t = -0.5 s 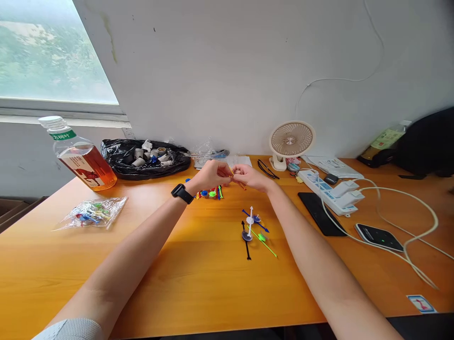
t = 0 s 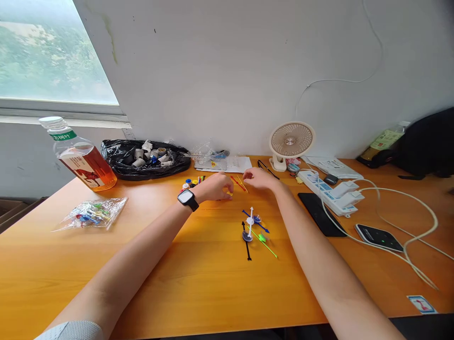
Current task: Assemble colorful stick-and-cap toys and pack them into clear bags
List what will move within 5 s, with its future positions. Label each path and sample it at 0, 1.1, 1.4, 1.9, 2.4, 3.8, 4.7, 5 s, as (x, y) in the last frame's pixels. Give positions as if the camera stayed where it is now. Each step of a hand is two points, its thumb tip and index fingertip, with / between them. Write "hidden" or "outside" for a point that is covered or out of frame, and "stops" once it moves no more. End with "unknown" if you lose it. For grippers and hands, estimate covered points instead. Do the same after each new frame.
white arrow stick: (250, 222) (248, 217) (237, 175) (237, 169) (247, 183) stops
blue arrow stick: (257, 222) (257, 222) (257, 222) (257, 222) (257, 222) (240, 168) (239, 177) (240, 178)
left hand: (233, 198)/(233, 194) (226, 188)/(228, 180) (228, 157)/(228, 161) (235, 178)/(237, 175) (237, 207)/(239, 204) (241, 175)/(240, 171) (238, 183)/(239, 180) (238, 183)/(237, 181)
right hand: (246, 184)/(243, 181) (251, 222)/(247, 214) (235, 176)/(237, 175) (233, 173)/(236, 171) (248, 186)/(248, 183) (235, 174)/(238, 171) (238, 180)/(238, 177) (237, 180)/(238, 178)

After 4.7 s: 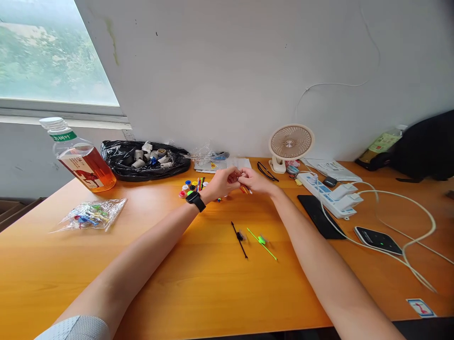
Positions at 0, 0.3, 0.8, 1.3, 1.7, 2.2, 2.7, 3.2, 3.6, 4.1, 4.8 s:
black arrow stick: (239, 239) (239, 239) (239, 239) (239, 239) (239, 239) (243, 230) (240, 167) (238, 169) (244, 174) (246, 184) (245, 185)
green arrow stick: (262, 243) (262, 243) (262, 243) (262, 243) (262, 243) (262, 243) (262, 243) (262, 243) (262, 243) (262, 243) (252, 233)
left hand: (238, 185)/(238, 182) (237, 184)/(236, 182) (240, 188)/(236, 184) (238, 190)/(237, 187) (235, 190)/(237, 188) (228, 166)/(228, 165) (238, 167)/(240, 163) (238, 171)/(238, 168) (237, 181)/(235, 178) (240, 198)/(240, 198) (253, 241)/(257, 233)
right hand: (237, 181)/(237, 179) (236, 182)/(237, 180) (234, 185)/(237, 182) (242, 181)/(244, 178) (240, 206)/(250, 202) (239, 233)/(240, 226) (239, 164)/(240, 161) (235, 167)/(236, 165) (239, 174)/(237, 176) (243, 179)/(241, 180) (244, 182)/(240, 181)

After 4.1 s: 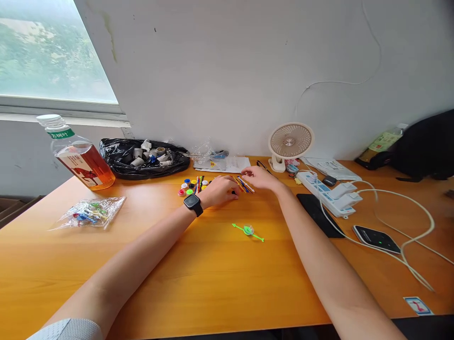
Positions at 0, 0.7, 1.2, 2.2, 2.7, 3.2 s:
green arrow stick: (248, 231) (250, 231) (233, 162) (237, 168) (237, 183) (237, 184)
left hand: (239, 197)/(239, 196) (251, 240)/(256, 232) (237, 167)/(234, 165) (233, 179)/(237, 176) (239, 205)/(239, 202) (234, 194)/(238, 193)
right hand: (242, 178)/(241, 178) (243, 181)/(239, 180) (240, 165)/(236, 161) (238, 172)/(235, 172) (240, 180)/(237, 178) (236, 189)/(234, 183)

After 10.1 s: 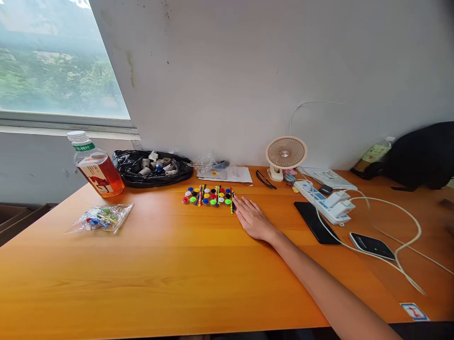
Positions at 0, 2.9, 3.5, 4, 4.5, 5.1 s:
clear plastic toy bag: (104, 218) (104, 218) (104, 218) (104, 218) (117, 221) (204, 229)
right hand: (237, 212)/(232, 199) (236, 212)/(230, 199) (236, 212)/(231, 199) (233, 213)/(230, 199) (232, 213)/(229, 196) (224, 239)/(216, 214)

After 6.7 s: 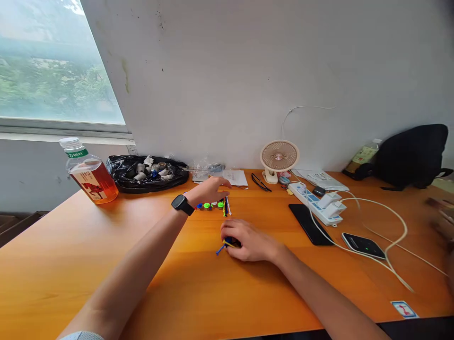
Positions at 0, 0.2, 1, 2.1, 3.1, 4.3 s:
blue arrow stick: (226, 245) (243, 228) (257, 209) (240, 185) (248, 194) (248, 199)
black arrow stick: (235, 243) (249, 227) (268, 228) stops
red arrow stick: (260, 215) (260, 215) (260, 215) (260, 215) (260, 215) (245, 178)
left hand: (227, 192)/(231, 187) (234, 197)/(237, 193) (235, 189)/(237, 188) (240, 185)/(240, 183) (238, 197)/(241, 195) (246, 183)/(243, 180)
right hand: (225, 251)/(221, 248) (242, 231)/(242, 232) (252, 213)/(259, 217) (238, 187)/(236, 183) (243, 193)/(244, 190) (241, 176)/(242, 177)

